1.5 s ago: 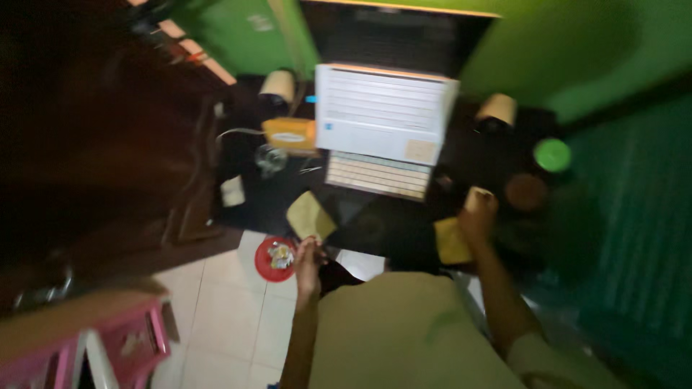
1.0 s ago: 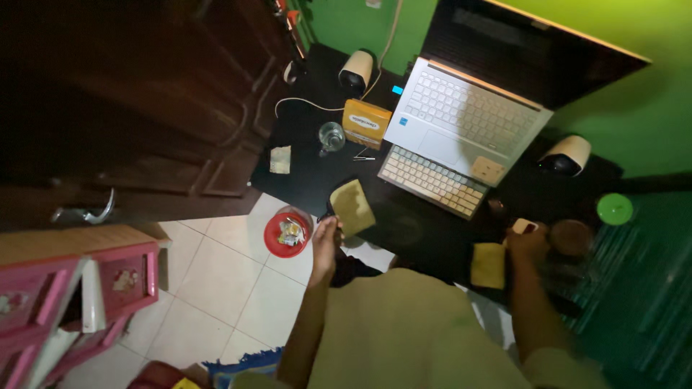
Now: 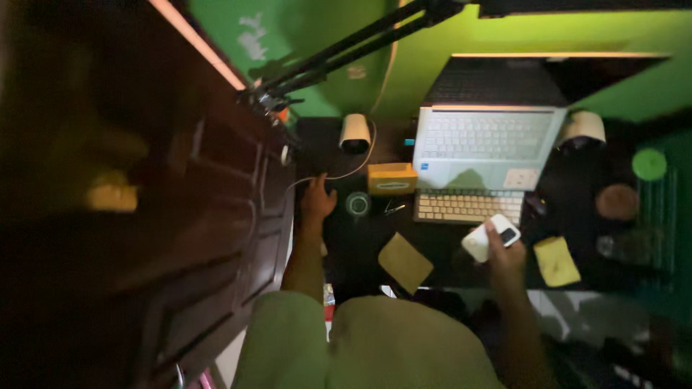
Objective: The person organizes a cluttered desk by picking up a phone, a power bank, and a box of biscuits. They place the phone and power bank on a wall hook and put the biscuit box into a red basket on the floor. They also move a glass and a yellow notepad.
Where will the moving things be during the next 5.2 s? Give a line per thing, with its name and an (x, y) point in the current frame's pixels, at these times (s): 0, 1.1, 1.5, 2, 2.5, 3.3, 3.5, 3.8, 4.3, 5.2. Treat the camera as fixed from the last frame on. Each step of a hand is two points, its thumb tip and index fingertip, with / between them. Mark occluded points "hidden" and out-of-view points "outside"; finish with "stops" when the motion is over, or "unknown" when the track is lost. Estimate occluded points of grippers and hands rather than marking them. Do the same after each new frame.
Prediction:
white pocket device with small screen: (491, 238) (445, 250) (414, 263) (448, 279) (437, 266) (447, 309) (440, 330) (457, 345) (456, 343) (456, 275)
white charging cable: (337, 177) (344, 169) (371, 202) (409, 233) (466, 295) (498, 319) (455, 275) (456, 287) (473, 291) (441, 245)
left hand: (337, 188)/(326, 169) (316, 189)/(311, 184) (359, 255)/(371, 242) (435, 259)/(448, 258) (414, 250)/(433, 233) (440, 299)/(452, 284) (450, 330)/(449, 310) (470, 355)/(452, 328) (475, 354)/(455, 336) (464, 269)/(455, 227)
right hand: (489, 228)/(481, 231) (444, 244)/(437, 238) (413, 269)/(406, 253) (464, 303)/(463, 241) (502, 311)/(486, 296) (609, 293)/(574, 311) (543, 279)/(505, 296) (500, 347)/(492, 335) (512, 354)/(502, 346) (497, 270)/(488, 262)

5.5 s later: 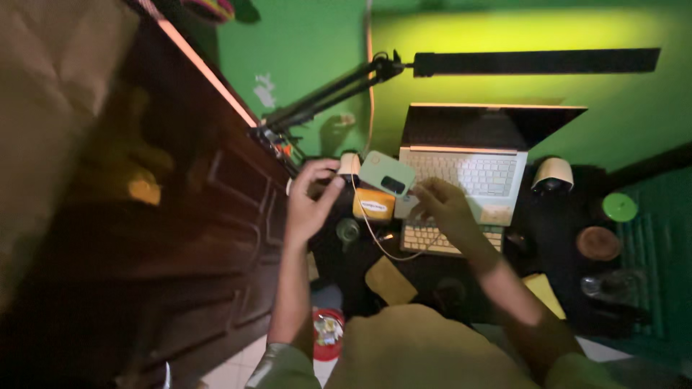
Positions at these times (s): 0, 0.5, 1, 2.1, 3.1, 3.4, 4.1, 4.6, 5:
white pocket device with small screen: (386, 174) (357, 87) (318, 31) (318, 205) (341, 116) (343, 103) (335, 94) (328, 90) (325, 90)
white charging cable: (391, 256) (359, 208) (375, 110) (338, 136) (385, 101) (387, 96) (382, 93) (379, 89) (369, 91)
left hand: (341, 180)/(336, 163) (316, 52)/(317, 67) (300, 29)/(305, 28) (309, 216)/(316, 210) (320, 120)/(326, 118) (317, 111)/(299, 83) (319, 105)/(313, 75) (315, 110)/(305, 79) (310, 110)/(301, 81)
right hand: (417, 190)/(413, 196) (372, 109)/(367, 114) (366, 106)/(365, 98) (336, 207)/(332, 181) (336, 144)/(354, 112) (335, 130)/(356, 101) (319, 115)/(341, 91) stops

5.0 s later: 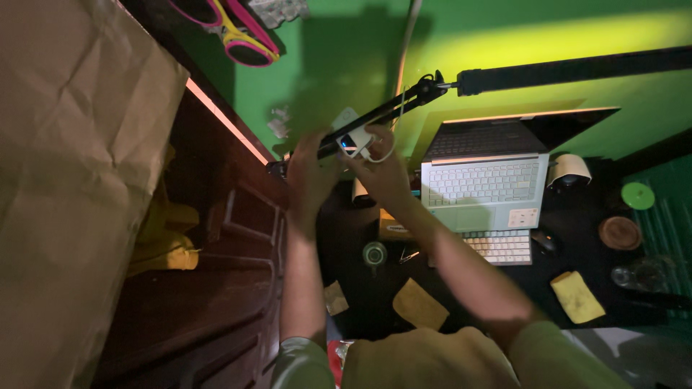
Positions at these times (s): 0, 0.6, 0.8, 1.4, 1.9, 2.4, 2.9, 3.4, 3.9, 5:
white charging cable: (397, 130) (390, 134) (385, 108) stops
dark plastic phone stand: hidden hidden hidden (479, 303) (479, 303) (479, 303) (506, 322) (454, 323) (374, 316) (331, 247)
left hand: (339, 155)/(328, 129) (330, 175)/(316, 153) (326, 208)/(313, 190) (416, 312)/(413, 299) (498, 300)/(494, 284) (537, 336)/(517, 299) (557, 323)/(543, 317) (484, 317)/(479, 321) (391, 306)/(377, 311) (334, 245)/(315, 239)
right hand: (345, 160)/(365, 129) (347, 166)/(371, 123) (345, 172)/(376, 126) (429, 283)/(440, 259) (535, 315)/(543, 297) (589, 316)/(588, 301) (570, 308)/(548, 306) (499, 310)/(499, 313) (421, 279)/(418, 262) (411, 265)/(411, 265)

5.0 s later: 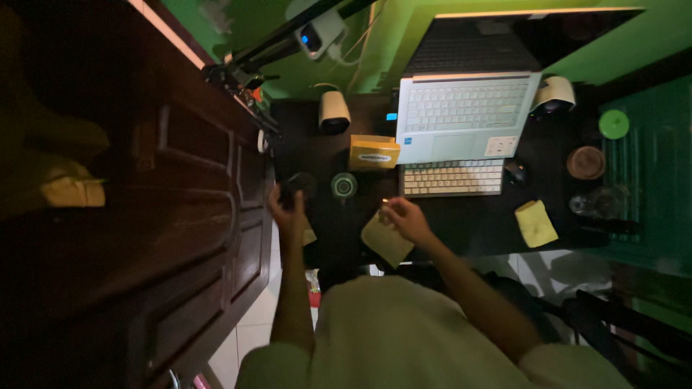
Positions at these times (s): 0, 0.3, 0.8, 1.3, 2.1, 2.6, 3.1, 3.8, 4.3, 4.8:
dark plastic phone stand: (296, 189) (305, 164) stops
metal nail clipper: (386, 202) (394, 208) (443, 215) (513, 201) (643, 122) outside outside hidden hidden hidden
left hand: (299, 192)/(276, 185) (384, 233)/(379, 217) (449, 237)/(445, 229) (599, 220)/(594, 216) outside outside unknown
right hand: (384, 210)/(384, 209) (407, 215)/(403, 211) (480, 219)/(473, 216) (551, 208)/(541, 209) outside outside unknown

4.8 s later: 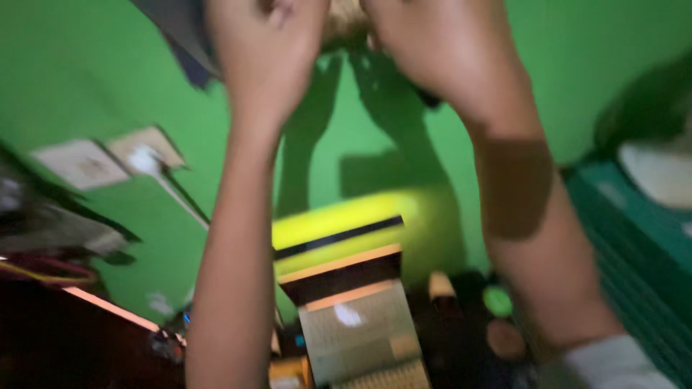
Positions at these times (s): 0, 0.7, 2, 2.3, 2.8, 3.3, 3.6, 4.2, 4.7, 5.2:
yellow Chocolatos box: (290, 374) (290, 374) (290, 374) (290, 374) outside outside outside outside outside outside
left hand: (323, 27)/(309, 47) outside outside outside outside outside outside outside outside outside
right hand: (384, 29)/(384, 50) outside outside outside outside outside outside outside outside outside

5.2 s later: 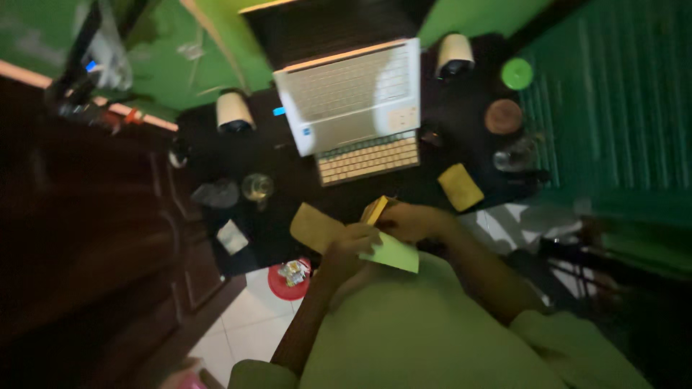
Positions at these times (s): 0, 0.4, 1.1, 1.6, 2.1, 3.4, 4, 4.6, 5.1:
yellow Chocolatos box: (386, 227) (452, 209) (649, 201) outside outside (317, 216) (300, 233) (295, 237) (300, 240)
gold wrapped wafer stick: hidden (453, 219) outside outside outside hidden hidden hidden hidden
left hand: (371, 251)/(371, 248) (407, 241)/(401, 237) (577, 211)/(573, 207) outside outside (300, 233)/(314, 204) (280, 249)/(296, 214) (294, 251)/(304, 217) (307, 251)/(294, 244)
right hand: (378, 232)/(369, 230) (455, 231)/(452, 214) outside outside outside (373, 202)/(350, 169) (344, 233)/(333, 189) (337, 227)/(335, 203) (330, 228)/(325, 205)

